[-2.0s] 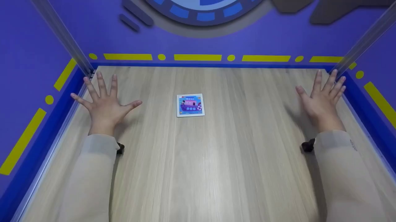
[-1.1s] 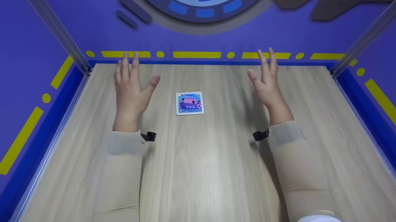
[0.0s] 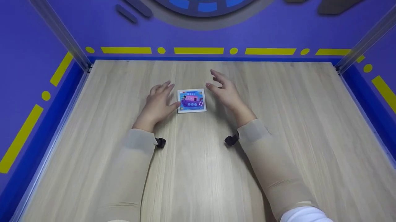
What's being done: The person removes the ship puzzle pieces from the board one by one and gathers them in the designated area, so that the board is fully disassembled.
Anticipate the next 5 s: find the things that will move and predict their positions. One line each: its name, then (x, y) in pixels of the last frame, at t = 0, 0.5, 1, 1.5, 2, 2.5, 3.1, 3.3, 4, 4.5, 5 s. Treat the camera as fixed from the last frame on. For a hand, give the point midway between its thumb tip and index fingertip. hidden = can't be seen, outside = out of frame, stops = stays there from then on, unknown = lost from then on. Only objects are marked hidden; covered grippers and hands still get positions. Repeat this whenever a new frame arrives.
white square puzzle board: (192, 101) (192, 101) (195, 105) stops
left hand: (179, 96) (184, 106) (187, 110) (187, 111) unknown
right hand: (211, 79) (202, 88) (200, 99) (196, 100) (193, 101) (192, 102) (189, 99) (188, 99) (189, 101) stops

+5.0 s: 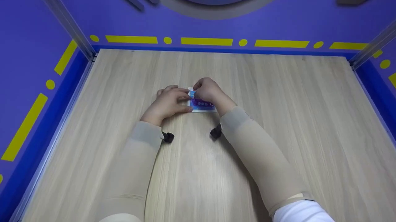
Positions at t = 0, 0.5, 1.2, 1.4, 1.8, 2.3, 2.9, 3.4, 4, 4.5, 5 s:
light blue puzzle piece with logo: (192, 93) (193, 93) (193, 92) (193, 92) (202, 85) (226, 73) (231, 78) stops
right hand: (197, 95) (198, 94) (198, 94) (198, 94) (206, 86) (230, 75) (237, 79) (238, 80) (230, 76) (206, 86) (202, 97)

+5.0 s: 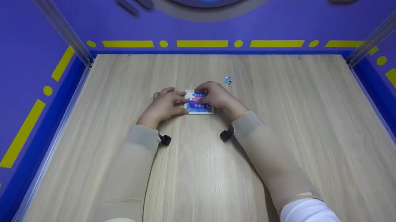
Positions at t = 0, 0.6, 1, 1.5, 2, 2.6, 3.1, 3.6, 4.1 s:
blue puzzle piece with lettering: (199, 96) (199, 95) (200, 95) (199, 95) (198, 95) (198, 94) (198, 95) (199, 90) (213, 78)
right hand: (199, 99) (197, 100) (198, 100) (198, 100) (199, 98) (202, 95) (203, 94) (206, 90) (220, 80)

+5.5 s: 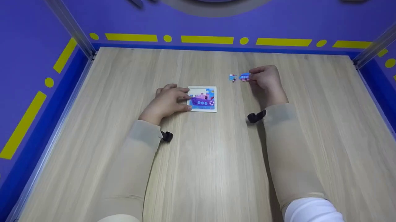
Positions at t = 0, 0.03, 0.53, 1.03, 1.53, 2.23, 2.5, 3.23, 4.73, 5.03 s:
sky blue corner puzzle piece: (210, 93) (210, 93) (210, 93) (210, 93) (210, 93) (211, 93) (211, 93) (210, 91) (213, 83) (238, 71)
right hand: (251, 77) (251, 77) (253, 75) (237, 71) (216, 85) (211, 97) (211, 99) (211, 96) (218, 86) (240, 75)

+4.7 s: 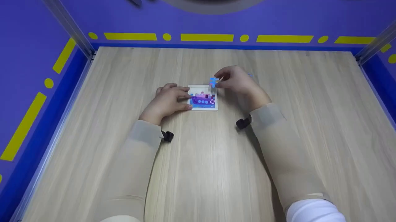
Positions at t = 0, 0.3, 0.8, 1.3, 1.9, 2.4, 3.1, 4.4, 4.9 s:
sky blue corner puzzle piece: (213, 82) (239, 69) (251, 70) (258, 72) (258, 75) stops
right hand: (219, 84) (241, 73) (254, 72) (262, 73) (263, 74) (261, 72) (218, 74) (201, 99) (200, 101)

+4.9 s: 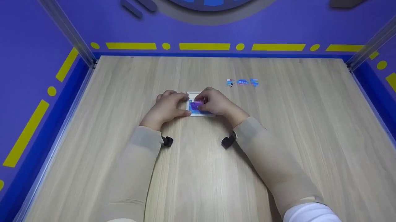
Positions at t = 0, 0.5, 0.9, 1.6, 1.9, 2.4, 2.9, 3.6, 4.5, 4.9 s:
purple ship bow puzzle piece: (195, 104) (195, 103) (194, 103) (195, 103) (194, 103) (194, 102) (195, 99) (217, 89) (232, 92) (232, 93)
right hand: (199, 107) (199, 106) (199, 106) (200, 104) (200, 104) (199, 104) (201, 100) (224, 91) (238, 95) (238, 94)

